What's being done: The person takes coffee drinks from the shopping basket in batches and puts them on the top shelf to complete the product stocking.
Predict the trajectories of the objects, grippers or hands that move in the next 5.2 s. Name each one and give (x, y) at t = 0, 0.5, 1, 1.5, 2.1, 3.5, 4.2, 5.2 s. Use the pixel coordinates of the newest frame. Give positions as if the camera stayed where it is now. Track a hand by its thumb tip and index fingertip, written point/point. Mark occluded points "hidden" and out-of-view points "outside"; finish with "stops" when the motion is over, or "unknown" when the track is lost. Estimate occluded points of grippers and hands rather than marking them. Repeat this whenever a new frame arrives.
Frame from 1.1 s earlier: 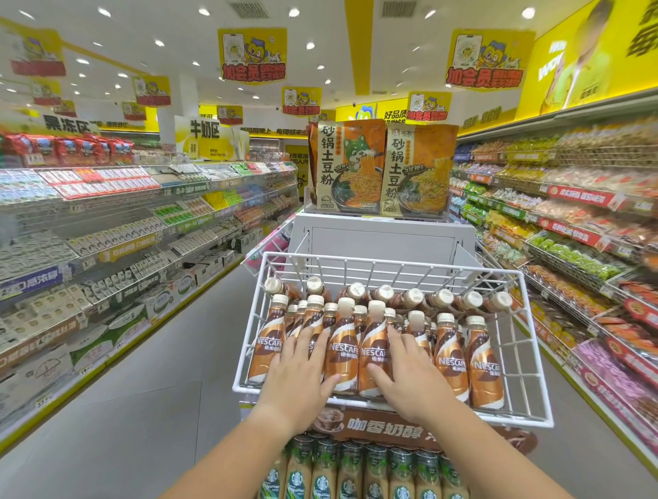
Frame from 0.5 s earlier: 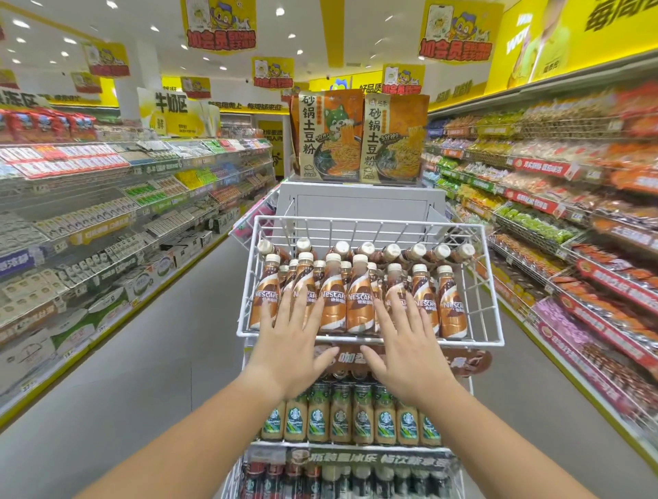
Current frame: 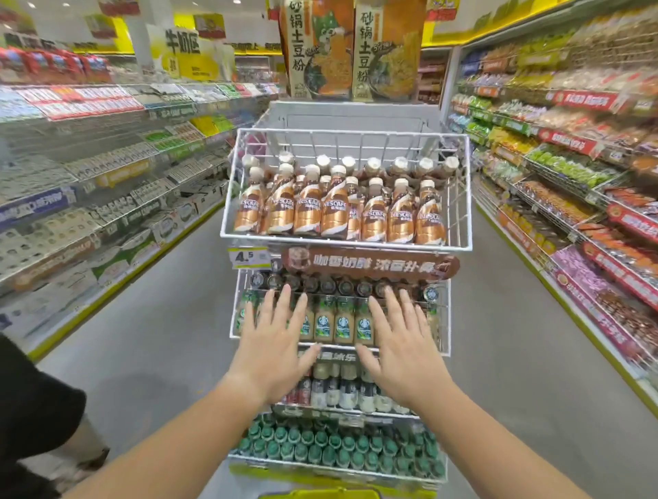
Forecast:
brown Nescafé coffee bottle: hidden outside outside outside outside (319, 275) (365, 188) (364, 202)
brown Nescafé coffee bottle: hidden outside outside outside outside (371, 286) (401, 192) (390, 202)
left hand: (320, 340)/(302, 291) (321, 483)/(305, 444) outside outside outside (332, 308)/(331, 265) (379, 207)/(358, 177) (370, 213)/(350, 190)
right hand: (357, 340)/(373, 293) outside/(357, 466) outside outside outside (352, 311)/(368, 278) (389, 208)/(399, 190) (376, 212)/(404, 192)

